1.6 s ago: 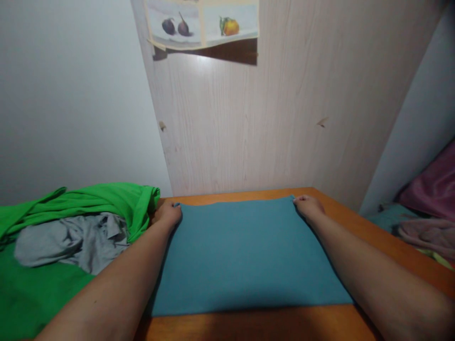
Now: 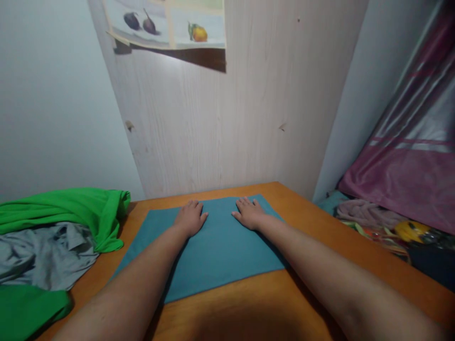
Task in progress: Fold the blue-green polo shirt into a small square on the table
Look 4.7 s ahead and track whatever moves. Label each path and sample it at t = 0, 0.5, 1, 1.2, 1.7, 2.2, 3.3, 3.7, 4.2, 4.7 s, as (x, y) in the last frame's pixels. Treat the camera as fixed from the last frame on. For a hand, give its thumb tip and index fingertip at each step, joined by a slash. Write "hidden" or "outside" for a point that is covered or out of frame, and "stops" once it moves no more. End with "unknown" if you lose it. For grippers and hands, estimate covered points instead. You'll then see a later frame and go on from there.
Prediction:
left hand: (208, 215)/(205, 208) (262, 254)/(262, 253) unknown
right hand: (232, 213)/(236, 203) (242, 231)/(239, 220) (239, 242)/(233, 227) (236, 236)/(237, 224) (230, 225)/(228, 228) (231, 228)/(231, 232) (226, 231)/(229, 233) (228, 233)/(232, 238) (229, 232)/(230, 234) (234, 298)/(230, 291)

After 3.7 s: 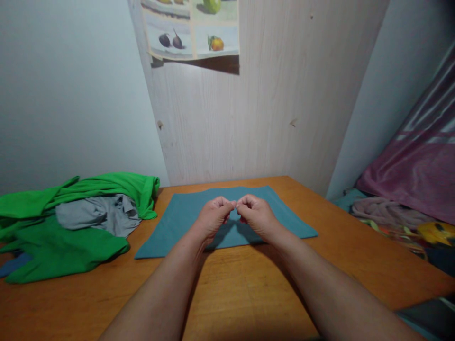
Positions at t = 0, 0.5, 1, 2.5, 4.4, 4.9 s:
blue-green polo shirt: (229, 218) (229, 218) (229, 218) (229, 218) (259, 209) (250, 212)
left hand: (238, 202)/(229, 211) (235, 200)/(231, 207) (223, 195)/(221, 203) (242, 215)/(244, 217) (270, 146)/(271, 144) (194, 101)/(191, 95)
right hand: (235, 205)/(239, 210) (236, 203)/(237, 206) (237, 239)/(235, 237) (267, 183)/(268, 188) (225, 225)/(223, 215) (266, 223)/(261, 216)

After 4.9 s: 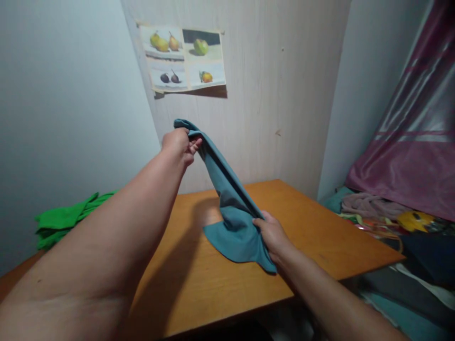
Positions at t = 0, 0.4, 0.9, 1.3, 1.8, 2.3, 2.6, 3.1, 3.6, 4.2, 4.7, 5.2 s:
blue-green polo shirt: (233, 210) (207, 212) (202, 171) (213, 228) (213, 233) (216, 240) (217, 240) (217, 240) (217, 240) (220, 246) stops
left hand: (191, 132)/(189, 128) (145, 142)/(142, 141) (143, 155)/(144, 156) (167, 247)/(165, 247) (159, 255)/(154, 250) (155, 259)/(148, 254) (188, 252)/(188, 246) (182, 263)/(177, 266) (208, 239)/(205, 229) stops
right hand: (252, 220)/(249, 215) (268, 198)/(263, 194) (264, 160)/(257, 155) (278, 226)/(268, 222) (299, 228)/(290, 222) (314, 224)/(311, 220) (278, 227)/(276, 225) (276, 236)/(283, 244) (276, 209)/(280, 212) (277, 201)/(277, 196) (255, 206)/(260, 201) (226, 215)/(231, 208)

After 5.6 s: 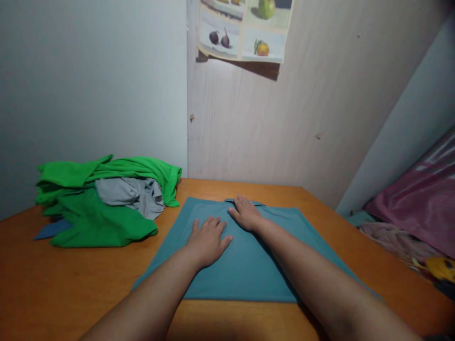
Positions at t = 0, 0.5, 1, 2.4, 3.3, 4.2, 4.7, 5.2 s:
left hand: (231, 237)/(227, 225) (226, 231)/(222, 223) (224, 230)/(215, 220) (219, 226)/(206, 216) (220, 226)/(206, 215) (222, 230)/(212, 217) (221, 236)/(212, 229) (208, 253)/(198, 233)
right hand: (230, 209)/(234, 199) (221, 214)/(223, 204) (239, 212)/(245, 203) (268, 222)/(275, 215) (275, 221)/(275, 216) (270, 225)/(273, 216) (259, 246)/(262, 231) (303, 255)/(307, 241)

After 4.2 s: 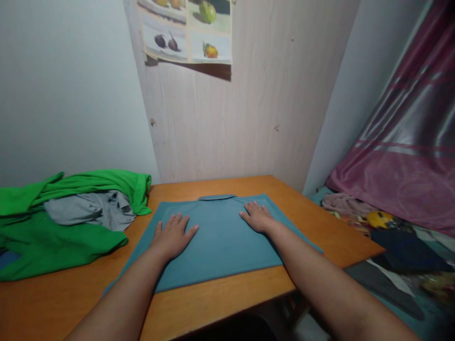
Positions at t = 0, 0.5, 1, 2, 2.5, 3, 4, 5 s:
left hand: (196, 227)/(187, 218) (194, 233)/(187, 229) (182, 251)/(173, 235) (194, 261)/(183, 246) (131, 263)/(127, 276) (127, 281)/(120, 279) (161, 264)/(161, 257) (186, 209)/(187, 200)
right hand: (240, 214)/(245, 206) (229, 233)/(234, 221) (267, 232)/(273, 221) (272, 233)/(276, 222) (272, 233)/(276, 222) (272, 233)/(275, 222) (270, 233)/(274, 222) (247, 201)/(245, 194)

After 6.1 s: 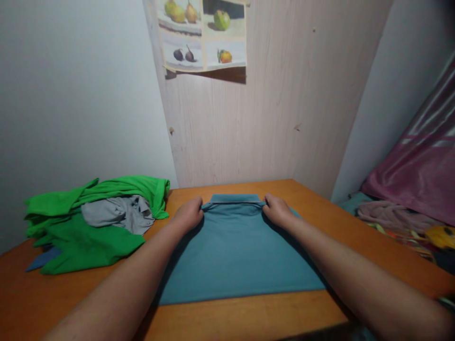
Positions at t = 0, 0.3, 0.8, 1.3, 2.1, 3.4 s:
blue-green polo shirt: (238, 248) (239, 252) (242, 261) (239, 263) (237, 254) (241, 266)
left hand: (199, 211)/(202, 209) (193, 230)/(196, 229) (188, 271)/(190, 268) (184, 285)/(175, 283) (175, 275)/(164, 283) (198, 274)/(202, 269)
right hand: (267, 206)/(264, 206) (282, 224)/(278, 222) (297, 259)/(291, 254) (315, 264)/(308, 261) (319, 242)/(308, 236) (299, 258)/(291, 254)

